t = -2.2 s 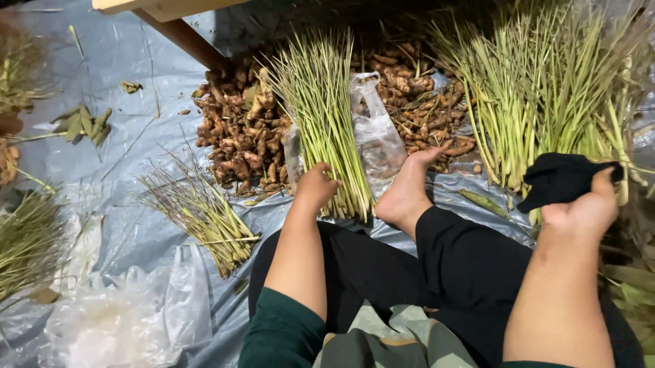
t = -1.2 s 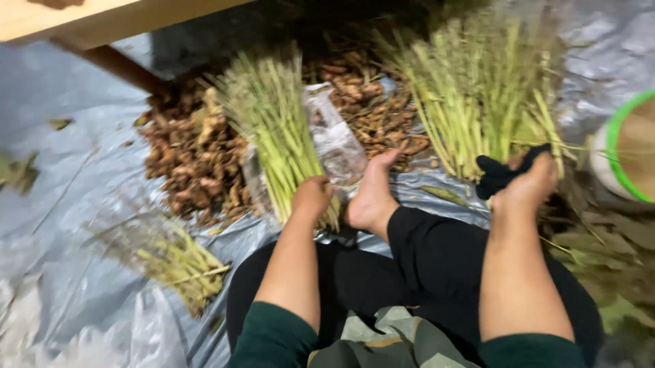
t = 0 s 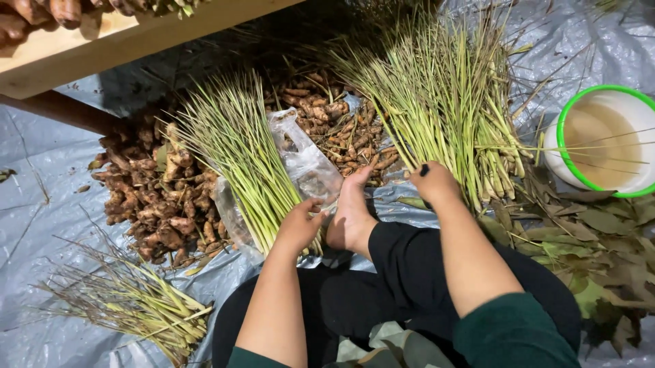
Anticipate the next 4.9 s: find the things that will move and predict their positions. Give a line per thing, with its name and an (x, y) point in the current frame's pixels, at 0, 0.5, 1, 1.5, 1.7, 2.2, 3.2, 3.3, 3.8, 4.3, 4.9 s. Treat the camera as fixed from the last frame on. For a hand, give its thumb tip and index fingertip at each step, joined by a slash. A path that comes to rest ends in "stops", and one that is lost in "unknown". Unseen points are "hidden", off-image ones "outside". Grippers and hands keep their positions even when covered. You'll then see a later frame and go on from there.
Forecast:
black cloth: (424, 170) (432, 208) (380, 226) (443, 281) (480, 314) (383, 239) (384, 233) (384, 233) (385, 245) (387, 245) (426, 196)
lemongrass stalk: (389, 128) (428, 123) (333, 118) (331, 136) (329, 141) (321, 133) (302, 138) (288, 137) (314, 136) (310, 138) (305, 138)
thin lemongrass sheath strip: hidden hidden hidden hidden hidden hidden hidden hidden hidden (352, 163) (406, 136)
left hand: (326, 216)/(322, 205) (324, 213)/(323, 206) (357, 214)/(353, 203) (355, 220)/(358, 209) (353, 217)/(356, 204) (360, 219)/(360, 206) (365, 221)/(364, 211) (363, 224)/(359, 216) (370, 223)/(359, 218) (364, 221)/(364, 215) (347, 208)/(351, 200)
right hand: (415, 173)/(422, 176) (417, 203)/(421, 196) (362, 229)/(363, 217) (437, 299)/(443, 307) outside/(457, 363) (370, 235)/(370, 225) (366, 230)/(373, 224) (368, 228)/(374, 225) (364, 235)/(370, 226) (368, 227)/(375, 223) (411, 183)/(420, 168)

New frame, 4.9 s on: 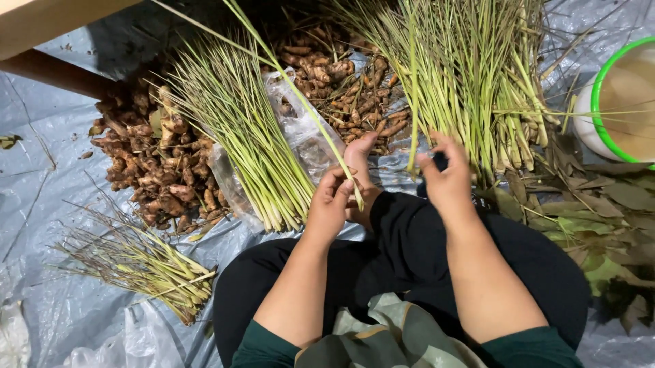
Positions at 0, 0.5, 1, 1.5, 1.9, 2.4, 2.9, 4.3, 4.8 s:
black cloth: (434, 169) (396, 186) (392, 175) (366, 195) (359, 203) (368, 199) (372, 198) (403, 179) (379, 188)
lemongrass stalk: (305, 104) (347, 97) (361, 95) (326, 93) (296, 97) (330, 91) (276, 107) (429, 121) (419, 113)
thin lemongrass sheath strip: (414, 102) (395, 119) stops
left hand: (349, 180)/(354, 172) (371, 198)/(372, 179) (382, 210)/(377, 194) (364, 188)/(368, 182) (356, 193)/(362, 191) (366, 192)/(363, 184) (343, 180)/(350, 181) (385, 219)/(382, 211) (375, 205)/(367, 200)
right hand: (419, 155)/(430, 138) (410, 153)/(406, 144) (391, 179)/(390, 167) (370, 198)/(359, 184) (360, 197)/(349, 196) (356, 199)/(354, 211) (369, 197)/(368, 204) (404, 175)/(403, 173) (377, 198)/(374, 193)

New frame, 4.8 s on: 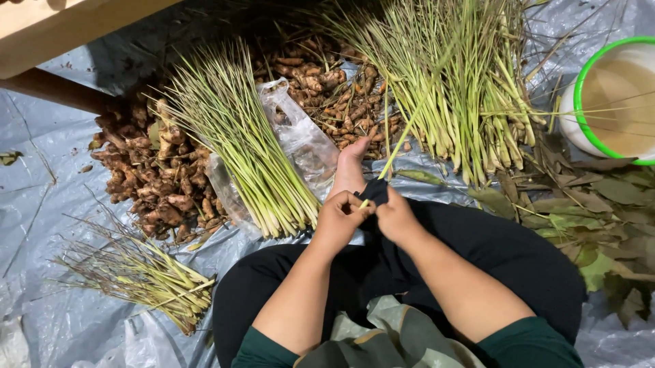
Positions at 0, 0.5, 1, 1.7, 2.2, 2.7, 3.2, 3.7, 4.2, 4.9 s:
black cloth: (375, 194) (381, 191) (414, 176) (388, 187) (411, 178) (420, 178) (436, 169) (452, 165) (466, 160) (379, 194)
lemongrass stalk: (411, 121) (441, 128) (449, 145) (407, 142) (415, 171) (410, 184) (410, 195) (405, 209) (394, 214) (388, 167)
left hand: (371, 211)/(364, 206) (373, 212)/(364, 206) (379, 219)/(375, 213) (378, 214)/(380, 210) (382, 222)/(383, 217) (378, 220)/(381, 226) (379, 239)/(374, 248) (363, 261)/(348, 271) (344, 266)/(329, 278) (373, 214)/(370, 215)
right hand: (373, 204)/(370, 199) (375, 200)/(375, 189) (411, 172)/(409, 167) (379, 190)/(378, 196) (402, 173)/(406, 169) (420, 168)/(418, 166) (453, 157)/(450, 157) (477, 152)/(471, 148) (502, 150)/(489, 144) (377, 186)/(373, 183)

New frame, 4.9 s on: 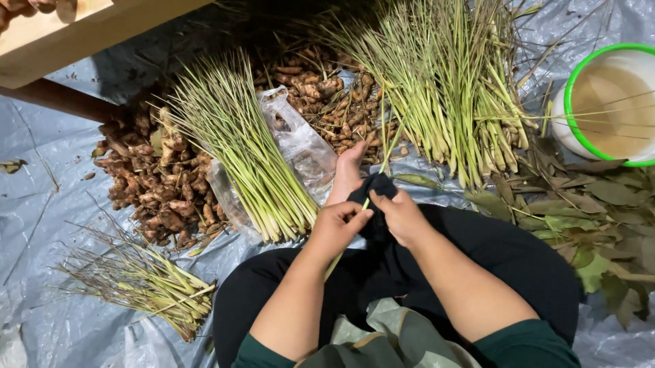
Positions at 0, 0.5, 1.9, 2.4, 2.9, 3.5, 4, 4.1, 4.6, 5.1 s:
black cloth: (375, 196) (419, 179) (436, 173) (478, 162) (401, 178) (391, 194) (401, 187) (405, 183) (467, 162) (443, 152)
lemongrass stalk: (383, 170) (406, 176) (378, 176) (375, 176) (360, 163) (396, 178) (386, 181) (381, 180) (369, 166) (351, 147)
left hand: (369, 216)/(366, 217) (371, 218)/(366, 218) (325, 193)/(328, 193) (325, 194)/(326, 192) (331, 190)/(325, 187) (355, 198)/(352, 198) (343, 196)/(338, 195) (339, 195)/(333, 193) (318, 189)/(312, 188) (325, 188)/(321, 184)
right hand: (372, 188)/(369, 186) (423, 162)/(425, 159) (438, 162)/(455, 161) (504, 150)/(515, 147) (424, 171)/(426, 168) (386, 189)/(396, 173) (398, 187)/(407, 169) (405, 181)/(416, 165) (494, 154)/(495, 152) (454, 153)/(452, 145)

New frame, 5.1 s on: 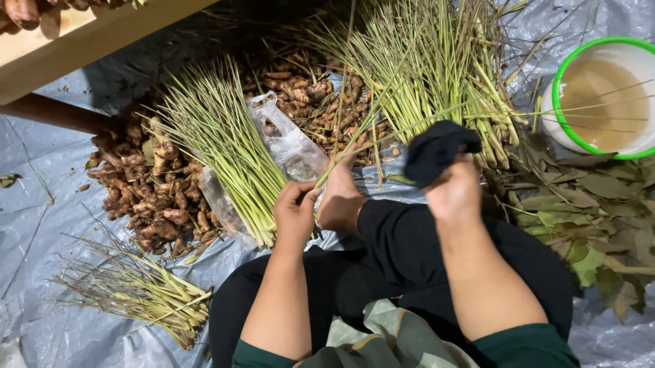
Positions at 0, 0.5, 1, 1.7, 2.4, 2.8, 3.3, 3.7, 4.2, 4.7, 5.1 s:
black cloth: (438, 151) (380, 193) (388, 195) (413, 179) (500, 149) (373, 195) (449, 176) (373, 202) (392, 192) (424, 175) (369, 199)
lemongrass stalk: (346, 148) (363, 174) (393, 176) (375, 179) (366, 164) (356, 173) (432, 181) (406, 131) (415, 155) (450, 141) (404, 120)
left hand: (322, 190)/(317, 187) (341, 197)/(339, 192) (353, 203)/(353, 200) (333, 194)/(332, 194) (310, 191)/(311, 188) (339, 200)/(344, 206) (375, 225)/(375, 221) (359, 221)/(368, 224) (370, 226)/(375, 228) (374, 234)/(376, 244) (357, 224)/(362, 226)
right hand: (449, 152)/(446, 144) (392, 187)/(390, 176) (389, 184)/(391, 170) (409, 169)/(414, 158) (526, 151)/(528, 144) (384, 187)/(385, 204) (489, 155)/(465, 156) (370, 193)/(363, 195) (403, 167)/(392, 180) (440, 151)/(426, 160) (364, 189)/(361, 198)

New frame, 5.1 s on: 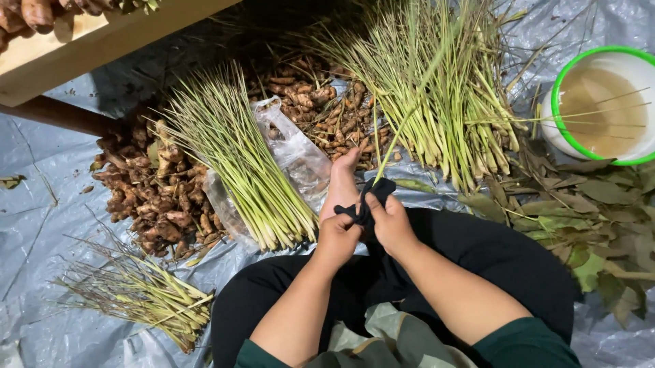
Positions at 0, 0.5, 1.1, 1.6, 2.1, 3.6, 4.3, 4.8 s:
black cloth: (370, 202) (437, 177) (363, 205) (344, 218) (351, 213) (372, 217) (414, 171) (393, 169)
lemongrass stalk: (404, 125) (462, 150) (328, 135) (221, 164) (243, 145) (229, 169) hidden hidden
left hand: (358, 227)/(362, 229) (377, 226)/(375, 220) (335, 206)/(340, 192) (292, 192)/(297, 198) (319, 195)/(319, 191) (271, 206)/(261, 202) (252, 190)/(246, 187) (276, 185)/(276, 182)
right hand: (366, 192)/(362, 201) (451, 156)/(437, 161) (359, 218)/(355, 222) (347, 231)/(363, 240) (344, 227)/(365, 233) (368, 201)/(363, 207) (403, 175)/(413, 173) (390, 172)/(399, 164)

